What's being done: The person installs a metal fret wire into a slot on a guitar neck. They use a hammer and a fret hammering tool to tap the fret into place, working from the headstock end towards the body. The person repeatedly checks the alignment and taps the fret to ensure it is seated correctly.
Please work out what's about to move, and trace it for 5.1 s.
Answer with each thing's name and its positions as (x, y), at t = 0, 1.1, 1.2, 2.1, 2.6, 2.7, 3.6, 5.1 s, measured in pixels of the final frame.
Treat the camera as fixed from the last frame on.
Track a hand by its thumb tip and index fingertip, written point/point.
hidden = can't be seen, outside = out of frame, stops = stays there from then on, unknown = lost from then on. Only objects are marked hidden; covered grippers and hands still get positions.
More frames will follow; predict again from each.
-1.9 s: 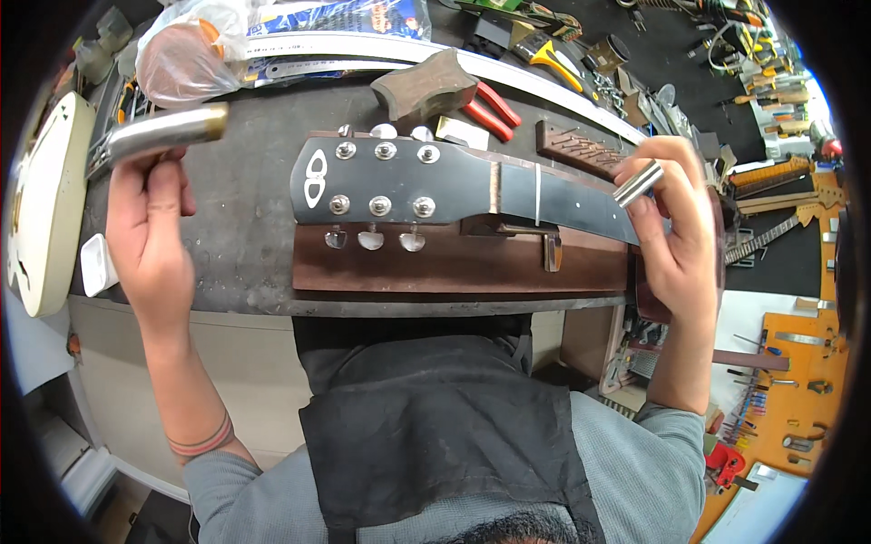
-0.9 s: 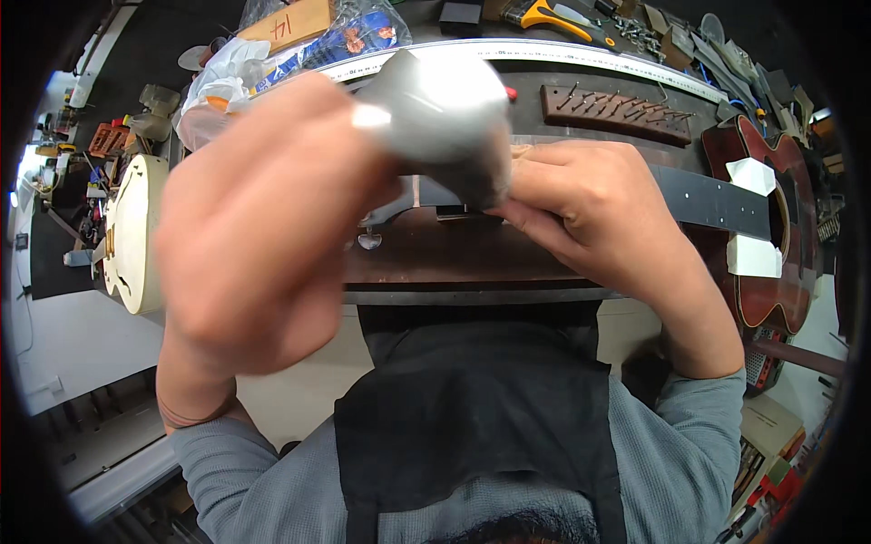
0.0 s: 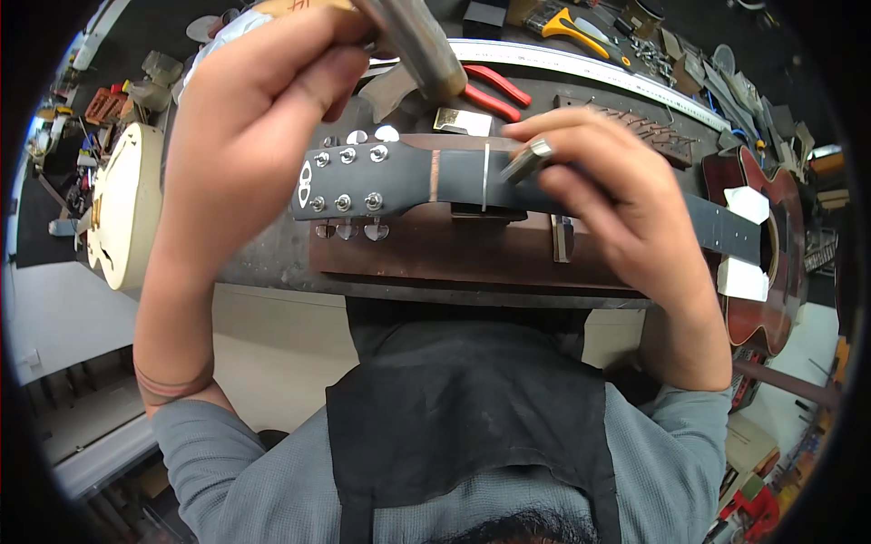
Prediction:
steel hammer with brass tip and black handle: (388, 34) (617, 159) (599, 163) (556, 166) (590, 156) (666, 104) (597, 104) (456, 11)
left hand: (348, 61)/(377, 38) (466, 166)/(489, 147) (467, 169)/(490, 150) (453, 178)/(471, 156) (471, 149)/(485, 128) (469, 149)/(486, 128) (491, 114)/(511, 94) (410, 60)/(437, 34)
right hand: (552, 178)/(536, 156) (548, 237)/(548, 187) (558, 236)/(556, 185) (548, 241)/(558, 193) (542, 240)/(555, 186) (549, 246)/(563, 189) (542, 232)/(554, 153) (523, 219)/(556, 122)

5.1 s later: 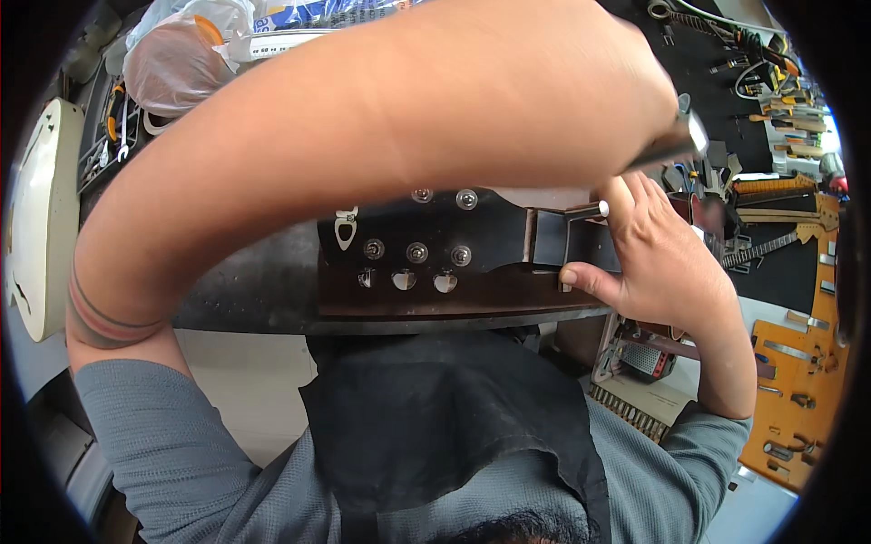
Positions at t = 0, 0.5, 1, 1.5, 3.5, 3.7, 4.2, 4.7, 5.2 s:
steel hammer with brass tip and black handle: (670, 143) (221, 110) (220, 188) (225, 183) (174, 173) (182, 180) (220, 216) (280, 265) (280, 265)
blue-handled fret setting tool: (589, 211) (640, 168) (641, 178) (662, 180) hidden (594, 243) (585, 230) stops
dark red acoustic guitar with black fretboard: (608, 248) (608, 248) (608, 248) (608, 248) (608, 248) (608, 248) (608, 248) (756, 293) (788, 339)
left hand: (610, 153)/(611, 120) (205, 146)/(206, 124) (198, 201)/(205, 184) (202, 198)/(207, 181) (184, 261)/(143, 196) (273, 289)/(215, 183) (372, 264)/(402, 173) unknown
right hand: (571, 267)/(596, 180) (633, 181)/(625, 170) (621, 177)/(612, 169) (642, 183)/(636, 170) (577, 299)/(583, 270) (597, 290)/(598, 270) (611, 287)/(619, 249) (714, 305)/(743, 265) (750, 347)/(781, 289)

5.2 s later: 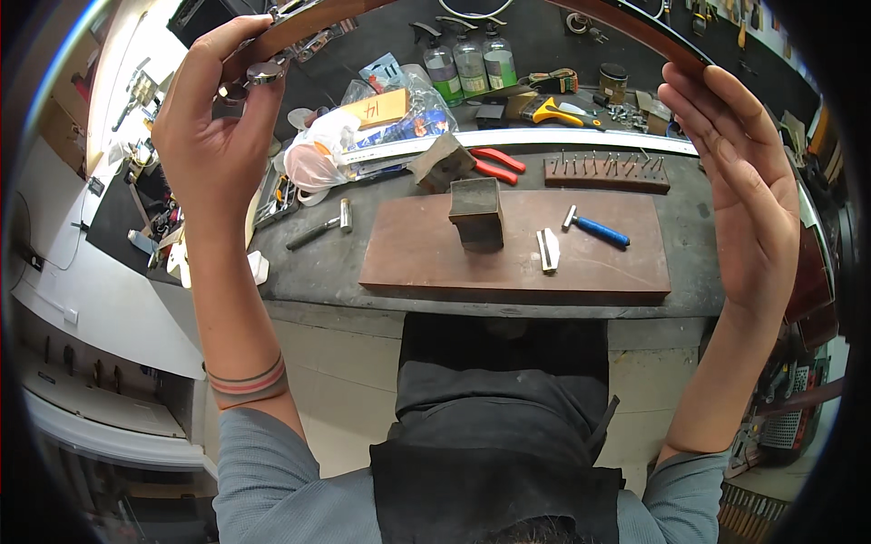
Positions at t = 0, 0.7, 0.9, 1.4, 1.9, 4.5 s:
dark red acoustic guitar with black fretboard: (714, 54) (729, 58) (723, 62) (657, 148) (629, 197) (626, 195)
left hand: (268, 67)/(263, 19) (261, 65)/(252, 16) (263, 72)/(256, 24) (327, 184)/(319, 159) (380, 242)/(381, 221) (208, 285)/(187, 265)

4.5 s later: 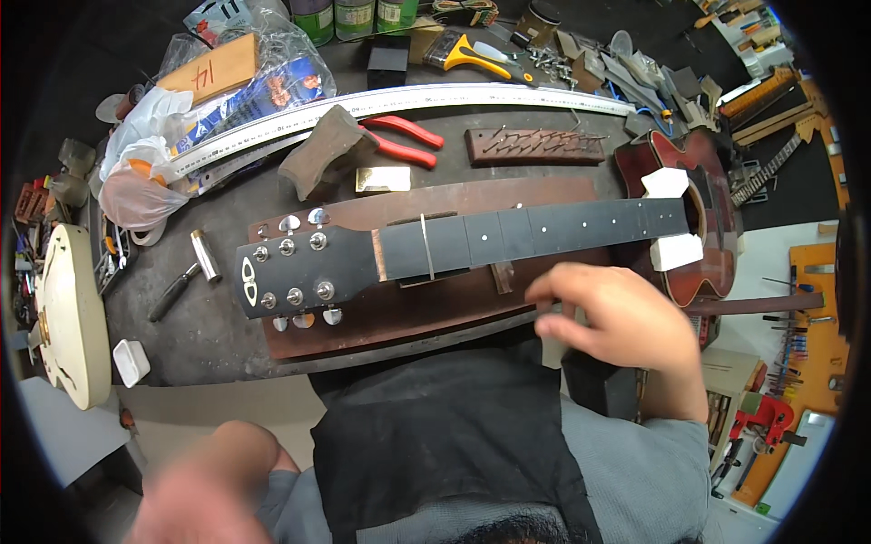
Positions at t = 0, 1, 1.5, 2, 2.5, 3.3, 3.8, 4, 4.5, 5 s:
steel hammer with brass tip and black handle: (185, 279) (137, 282) (275, 234) (415, 248) (347, 221) (421, 264) (330, 239) (429, 267) (155, 291) (169, 334)
blue-handled fret setting tool: hidden (557, 285) (456, 241) (490, 257) hidden hidden (419, 255) (454, 275) (524, 315) (520, 245)
dark red acoustic guitar with black fretboard: (612, 222) (612, 222) (612, 222) (612, 222) (612, 222) (612, 222) (612, 222) (612, 222) (612, 222) (570, 210)
left hand: outside (144, 290)/(148, 283) (260, 264)/(282, 215) (344, 291)/(397, 232) (330, 302)/(353, 248) (349, 296)/(388, 249) (352, 299)/(398, 243) (343, 286)/(379, 250) (158, 298)/(153, 284) (285, 310)/(255, 234)
right hand: (540, 314)/(543, 293) (555, 287)/(536, 279) (443, 257)/(427, 240) (449, 262)/(435, 249) (456, 276)/(446, 260) (446, 265)/(434, 250) (447, 265)/(434, 251) (447, 264)/(433, 250) (524, 320)/(514, 303) (538, 267)/(526, 250)

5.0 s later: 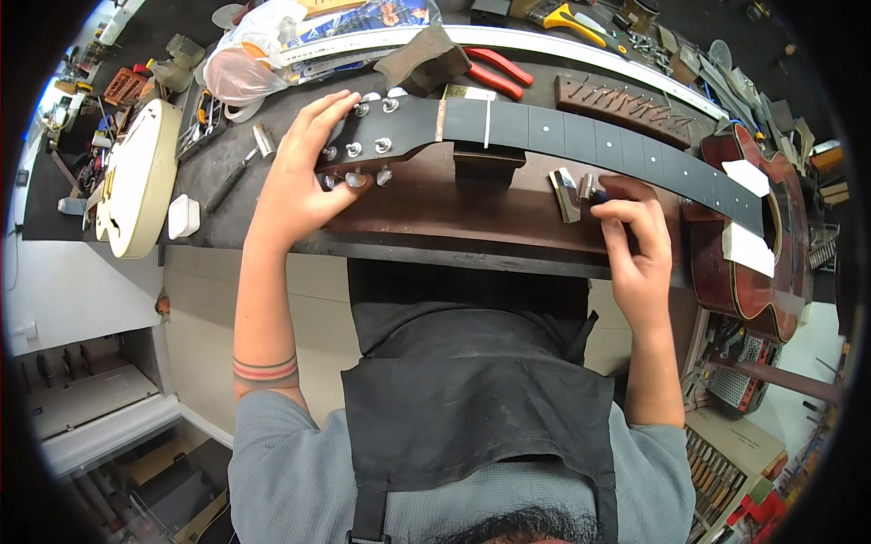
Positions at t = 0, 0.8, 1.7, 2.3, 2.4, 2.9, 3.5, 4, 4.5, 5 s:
blue-handled fret setting tool: (599, 194) (613, 206) (613, 206) (613, 206) (613, 206) (613, 206) (613, 206) (604, 199) (604, 216) (618, 242)
dark red acoustic guitar with black fretboard: (651, 160) (791, 99) hidden hidden hidden hidden (701, 188) (657, 166) (652, 160) (652, 160)
right hand: (611, 222)/(603, 198) (791, 210)/(801, 158) unknown

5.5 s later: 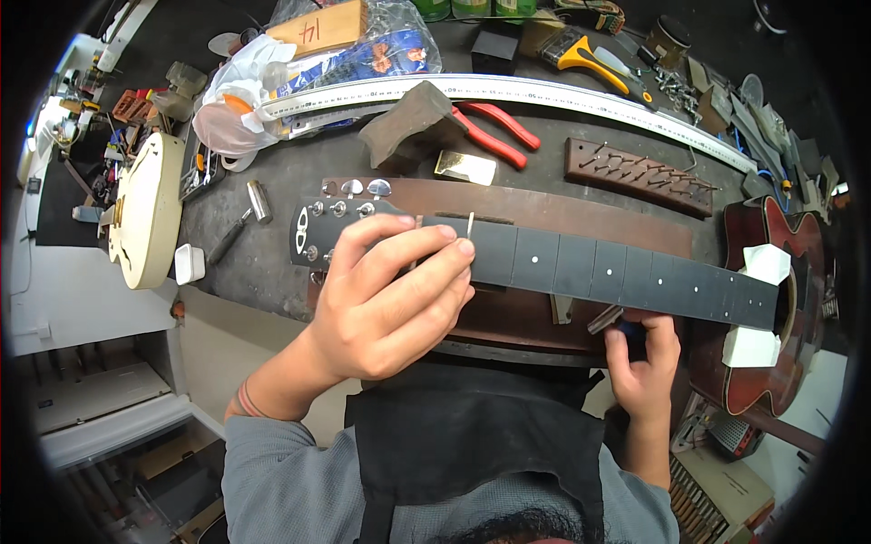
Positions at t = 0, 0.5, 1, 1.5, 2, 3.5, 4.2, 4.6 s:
steel hammer with brass tip and black handle: (241, 224) (247, 212) (244, 205) (219, 230) (219, 230) (242, 208) (306, 219) (469, 249)
blue-handled fret setting tool: (622, 326) (605, 321) (622, 311) (636, 301) stops
metal fret press caul block: (561, 307) (561, 307) (555, 294) (557, 315) (451, 363) (456, 251) (464, 251) (472, 246)
left hand: (453, 290)/(460, 274) (249, 221)/(242, 203) (243, 211)/(242, 207) (264, 251)/(256, 240) (474, 377)/(495, 368) (254, 206)/(244, 193) (332, 210)/(341, 182) (378, 243)/(416, 222)
right hand: (609, 336)/(626, 316) (612, 335)/(617, 322) (575, 302)/(599, 300) (568, 319)/(589, 300) (486, 378)/(511, 334) (513, 301)/(513, 198) (495, 289)/(496, 202) (464, 300)/(484, 207)

